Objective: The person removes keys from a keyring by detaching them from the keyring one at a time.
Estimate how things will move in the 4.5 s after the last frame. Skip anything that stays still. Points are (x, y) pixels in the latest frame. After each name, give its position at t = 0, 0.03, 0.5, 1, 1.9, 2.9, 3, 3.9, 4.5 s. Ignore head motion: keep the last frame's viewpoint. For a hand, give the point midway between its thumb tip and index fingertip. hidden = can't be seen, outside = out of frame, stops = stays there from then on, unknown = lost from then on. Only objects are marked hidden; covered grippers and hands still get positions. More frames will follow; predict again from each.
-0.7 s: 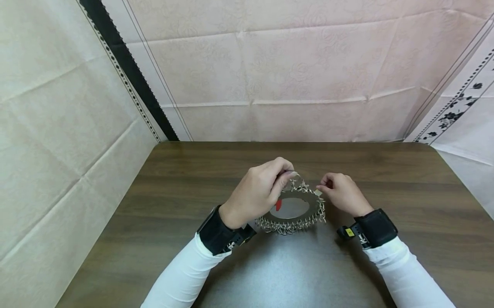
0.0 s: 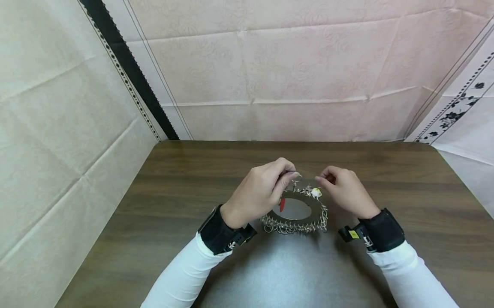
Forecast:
key with red tag: (282, 204) (282, 205) (284, 203) (286, 207) (289, 212) (271, 215) (266, 214) hidden hidden
left hand: (293, 176) (293, 176) (294, 177) (297, 181) (285, 194) (282, 212) (280, 209) (282, 180) (286, 177)
right hand: (316, 181) (316, 179) (310, 180) (301, 185) (310, 184) (315, 180) (315, 180) (313, 179) (310, 180)

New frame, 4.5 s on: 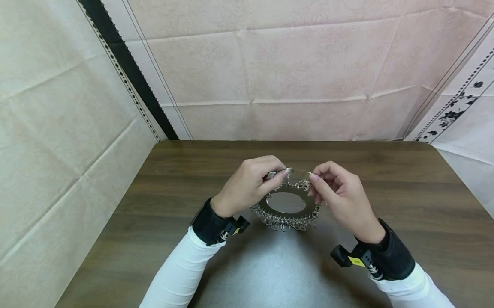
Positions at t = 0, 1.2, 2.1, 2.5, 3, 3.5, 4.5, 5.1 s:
keyring with metal disc and many small rings: (286, 203) (289, 214) stops
key with red tag: hidden hidden (287, 186) (279, 183) (280, 181) (279, 180) stops
left hand: (286, 176) (295, 186) (294, 178) (297, 184) (294, 183) (296, 179) (294, 180) (290, 182)
right hand: (310, 180) (299, 186) (303, 185) (303, 185) (301, 187) stops

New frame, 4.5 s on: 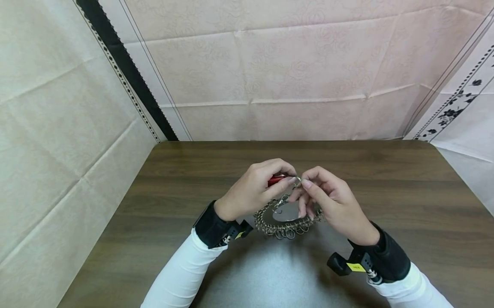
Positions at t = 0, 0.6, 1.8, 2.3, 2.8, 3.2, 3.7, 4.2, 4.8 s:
key with red tag: (277, 180) (275, 181) (277, 182) (279, 183) (281, 186) (282, 188) (293, 202) (295, 206) (295, 206)
left hand: (293, 180) (289, 183) (288, 184) (290, 184) (290, 185) (291, 187) (298, 195) (293, 184) (293, 186)

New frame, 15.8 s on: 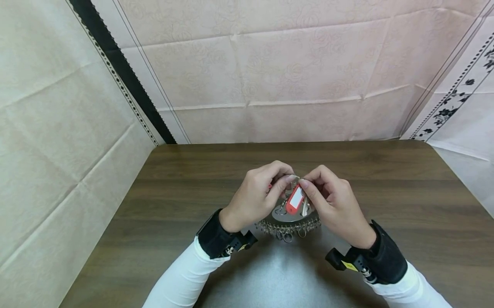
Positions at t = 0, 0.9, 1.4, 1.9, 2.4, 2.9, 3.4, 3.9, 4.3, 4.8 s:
keyring with metal disc and many small rings: (288, 212) (286, 212) (280, 207) (279, 205) (278, 204) (276, 204) (278, 207) (278, 206) (278, 207) (282, 208)
key with red tag: (296, 200) (295, 199) (290, 202) (311, 195) (312, 185) (315, 178) (309, 185) (305, 197) (305, 199) (308, 208)
left hand: (292, 179) (291, 177) (287, 172) (283, 170) (280, 168) (281, 169) (283, 171) (282, 170) (284, 172) (286, 174)
right hand: (300, 184) (298, 185) (294, 188) (308, 179) (316, 172) (316, 167) (308, 177) (305, 189) (311, 193) (309, 198)

